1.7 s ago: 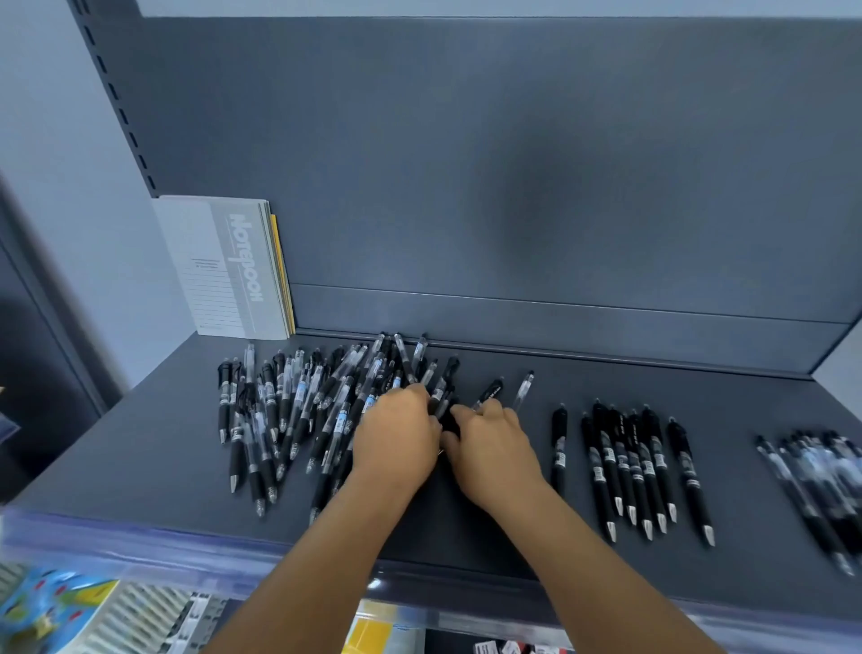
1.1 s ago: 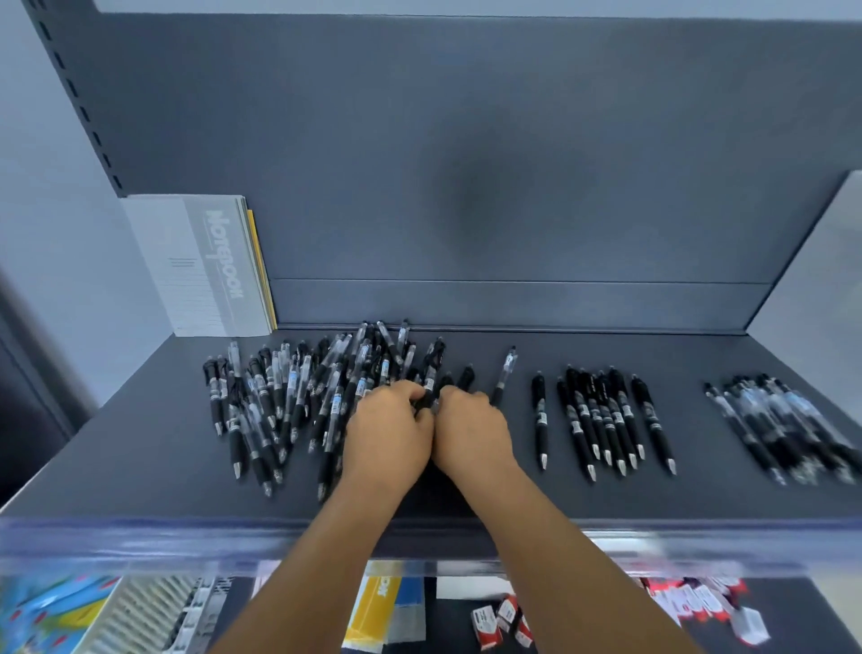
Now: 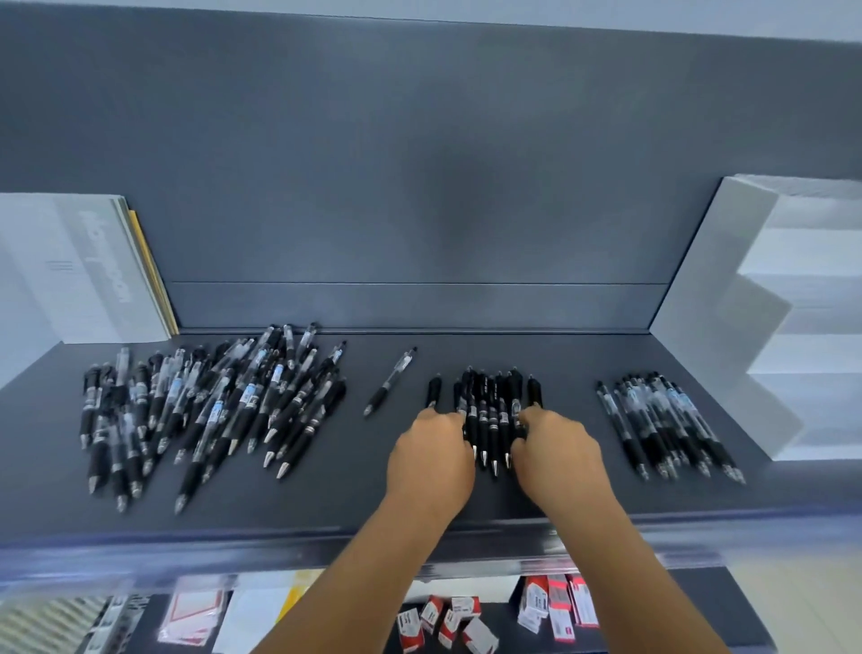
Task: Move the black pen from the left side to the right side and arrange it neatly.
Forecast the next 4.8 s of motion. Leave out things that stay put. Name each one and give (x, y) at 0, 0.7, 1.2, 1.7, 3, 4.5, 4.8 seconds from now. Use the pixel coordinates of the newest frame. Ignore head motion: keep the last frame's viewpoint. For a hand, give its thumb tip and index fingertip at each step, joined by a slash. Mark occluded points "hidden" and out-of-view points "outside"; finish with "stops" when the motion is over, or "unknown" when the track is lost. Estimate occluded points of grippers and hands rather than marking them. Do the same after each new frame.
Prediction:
black pen: (432, 402) (418, 412) (418, 412) (418, 412) hidden hidden hidden
black pen: (303, 415) (303, 415) (269, 415) (305, 384) hidden hidden hidden
black pen: (312, 427) (312, 427) (319, 414) (342, 390) hidden hidden hidden
clear pen with black grip: (391, 382) (391, 382) (391, 382) (391, 382) (391, 382) (483, 359) (619, 383)
clear pen with black grip: hidden hidden hidden hidden (316, 397) (438, 374) (583, 394)
left hand: (454, 431)/(463, 423) (298, 414)/(295, 400) (254, 427)/(260, 419) (301, 419)/(311, 389) (374, 421)/(366, 394) (422, 397)/(433, 389) (569, 420)/(576, 408)
right hand: (533, 438)/(522, 429) (341, 436)/(339, 409) (294, 450)/(300, 425) (352, 431)/(353, 412) (421, 416)/(421, 391) (499, 392)/(494, 371) (651, 421)/(635, 403)

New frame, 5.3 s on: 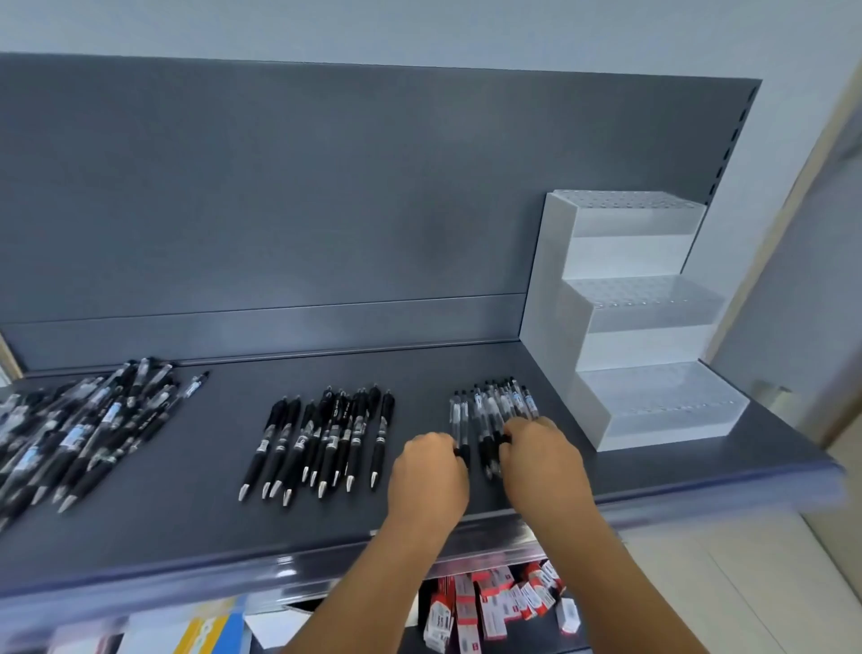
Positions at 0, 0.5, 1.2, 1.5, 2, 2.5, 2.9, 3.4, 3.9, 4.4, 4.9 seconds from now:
clear pen with black grip: (175, 405) (175, 405) (175, 405) (175, 405) (175, 405) (203, 402) (196, 405) (329, 404) (512, 407) (509, 414) hidden
clear pen with black grip: hidden hidden hidden hidden (113, 417) (129, 417) (113, 415) (264, 406) (454, 413) (447, 422) hidden
left hand: (447, 451)/(453, 461) (425, 445)/(419, 415) (121, 485)/(126, 422) (71, 488)/(82, 432) (103, 453)/(112, 429) (97, 445)/(101, 443) (93, 450)/(70, 466) (239, 437)/(239, 452) (436, 439)/(428, 460) (457, 444)/(459, 454) (330, 446)/(325, 390)
right hand: (512, 447)/(507, 440) (456, 443)/(463, 416) (139, 493)/(175, 424) (103, 492)/(130, 438) (155, 465)/(152, 436) (141, 432)/(177, 415) (187, 434)/(195, 419) (320, 435)/(327, 410) (525, 436)/(518, 419) (516, 434)/(513, 437) (351, 436)/(376, 375)

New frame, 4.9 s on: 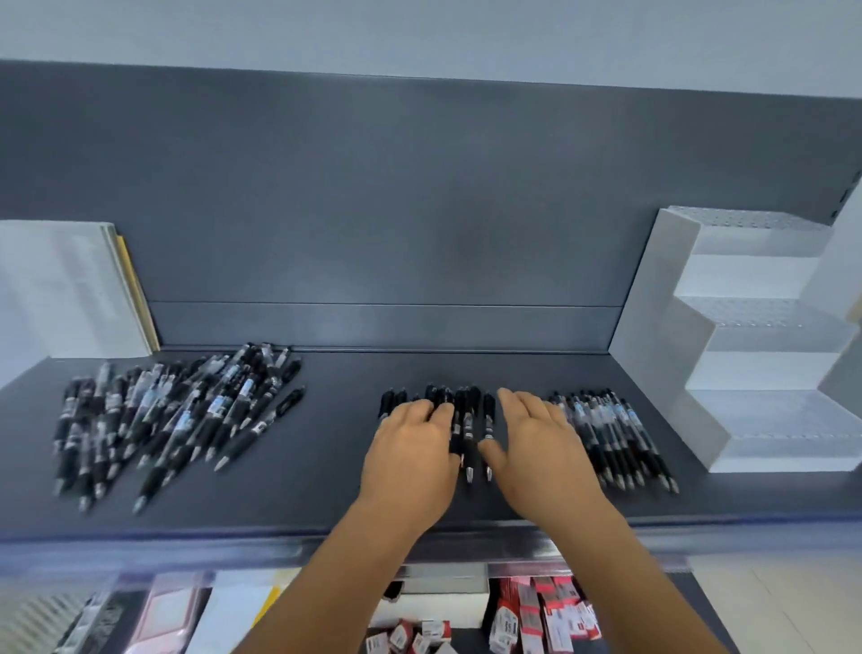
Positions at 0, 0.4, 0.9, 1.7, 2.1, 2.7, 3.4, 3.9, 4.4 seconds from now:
black pen: (260, 429) (260, 429) (260, 429) (322, 403) (308, 399) (373, 406) hidden hidden hidden
black pen: (269, 392) (269, 392) (269, 392) (288, 391) (288, 399) (354, 414) hidden hidden hidden
left hand: (459, 436)/(451, 384) (293, 447)/(288, 386) (207, 444)/(219, 394) (262, 417)/(260, 402) (257, 417)/(253, 420) (336, 436)/(326, 446) (313, 411)/(313, 388) (231, 418)/(218, 410) (207, 429)/(212, 422)
right hand: (480, 428)/(500, 374) (302, 451)/(333, 386) (240, 460)/(241, 406) (270, 424)/(297, 418) (279, 435)/(303, 417) (386, 440)/(385, 424) (323, 416)/(337, 390) (257, 386)/(271, 370) (287, 383)/(283, 372)

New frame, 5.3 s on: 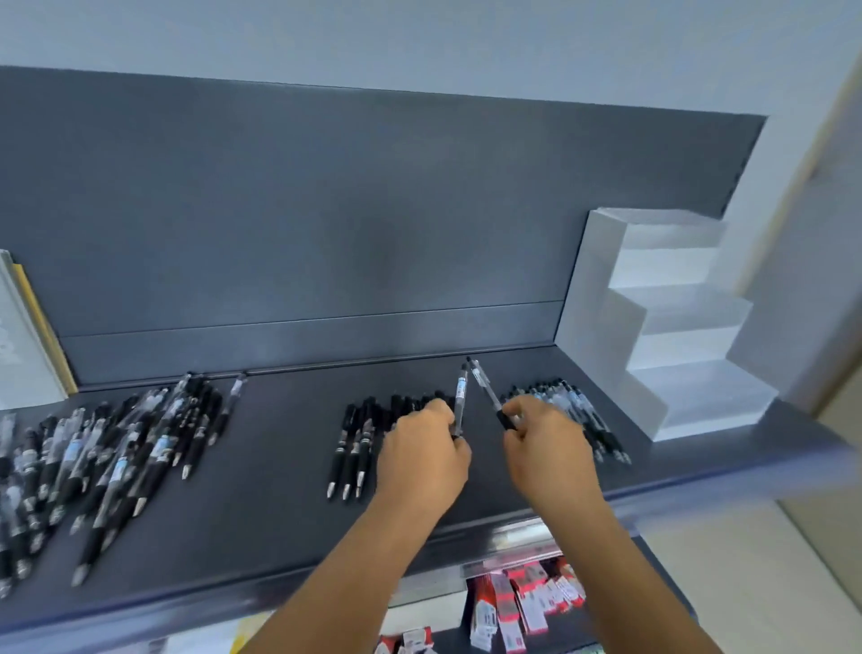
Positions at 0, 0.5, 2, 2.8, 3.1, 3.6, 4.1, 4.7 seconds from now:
clear pen with black grip: (490, 394) (596, 406) hidden hidden hidden hidden hidden hidden
clear pen with black grip: (459, 401) (541, 410) hidden hidden hidden hidden hidden hidden
black pen: hidden hidden hidden (172, 425) (168, 424) (200, 438) (334, 439) (345, 438)
black pen: hidden hidden hidden (196, 420) (198, 427) (232, 443) (374, 428) (373, 430)
left hand: (455, 430)/(451, 419) (548, 432)/(544, 421) (166, 511)/(158, 442) (145, 471)/(157, 460) (134, 474)/(154, 468) (184, 480)/(180, 466) (331, 461)/(335, 448) (343, 456)/(349, 455)
right hand: (515, 425)/(503, 403) (617, 429)/(598, 414) (181, 509)/(207, 437) (170, 464)/(195, 443) (208, 460)/(211, 442) (249, 473)/(254, 459) (380, 461)/(386, 441) (373, 459)/(378, 448)

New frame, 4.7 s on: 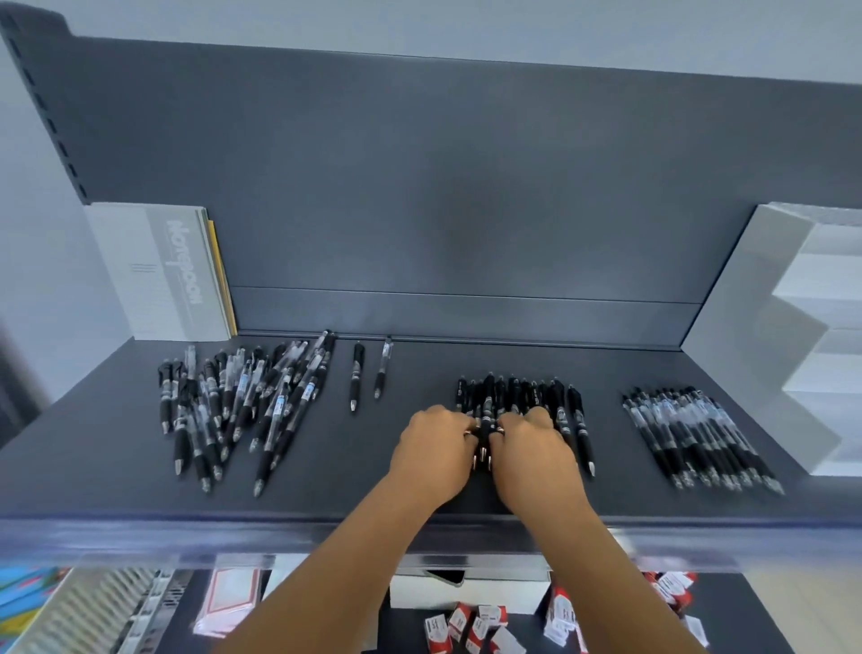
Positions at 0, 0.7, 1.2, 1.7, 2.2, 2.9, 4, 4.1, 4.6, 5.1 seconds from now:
clear pen with black grip: hidden hidden (244, 418) (304, 389) (532, 380) (697, 419) hidden hidden hidden hidden
clear pen with black grip: hidden hidden (289, 410) (341, 398) (555, 385) (734, 421) hidden hidden hidden hidden
left hand: (471, 428)/(472, 428) (285, 457)/(269, 424) (223, 451)/(225, 449) (289, 422)/(292, 411) (519, 411)/(515, 414) (703, 444)/(692, 431) (437, 433)/(431, 380) (403, 436)/(397, 382) (314, 442)/(311, 391) (321, 394)/(329, 358)
right hand: (499, 436)/(501, 426) (309, 437)/(315, 408) (264, 453)/(285, 428) (357, 427)/(358, 403) (578, 421)/(571, 399) (761, 455)/(742, 436) (447, 437)/(460, 379) (411, 440)/(425, 381) (330, 450)/(345, 395) (353, 417)/(349, 374)

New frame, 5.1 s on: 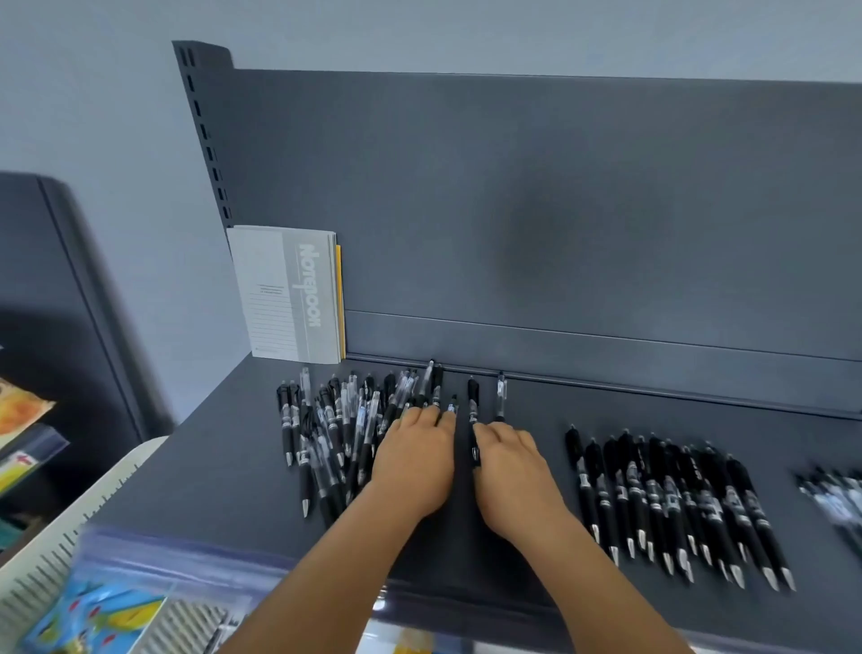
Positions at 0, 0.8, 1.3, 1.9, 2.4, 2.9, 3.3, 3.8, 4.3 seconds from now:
black pen: (473, 415) (478, 418) (592, 444) (613, 483) hidden hidden hidden hidden hidden
black pen: (436, 392) (454, 411) (560, 449) (586, 473) hidden hidden hidden hidden hidden
clear pen with black grip: (451, 411) (451, 411) (451, 411) (451, 411) (451, 411) (472, 429) (487, 425) (682, 477) outside
clear pen with black grip: (500, 401) (500, 401) (500, 401) (500, 401) (500, 401) (496, 397) (520, 403) (710, 452) outside
left hand: (445, 438)/(451, 397) (430, 432)/(430, 418) (559, 483)/(550, 475) (580, 497)/(588, 504) (484, 470)/(477, 436) (448, 455)/(456, 445) (468, 452)/(476, 451) (658, 504)/(667, 493) outside
right hand: (480, 468)/(473, 418) (492, 456)/(487, 434) (609, 494)/(607, 471) (635, 517)/(627, 499) (501, 456)/(507, 407) (502, 433)/(494, 424) (545, 453)/(525, 430) (760, 524)/(724, 489) outside

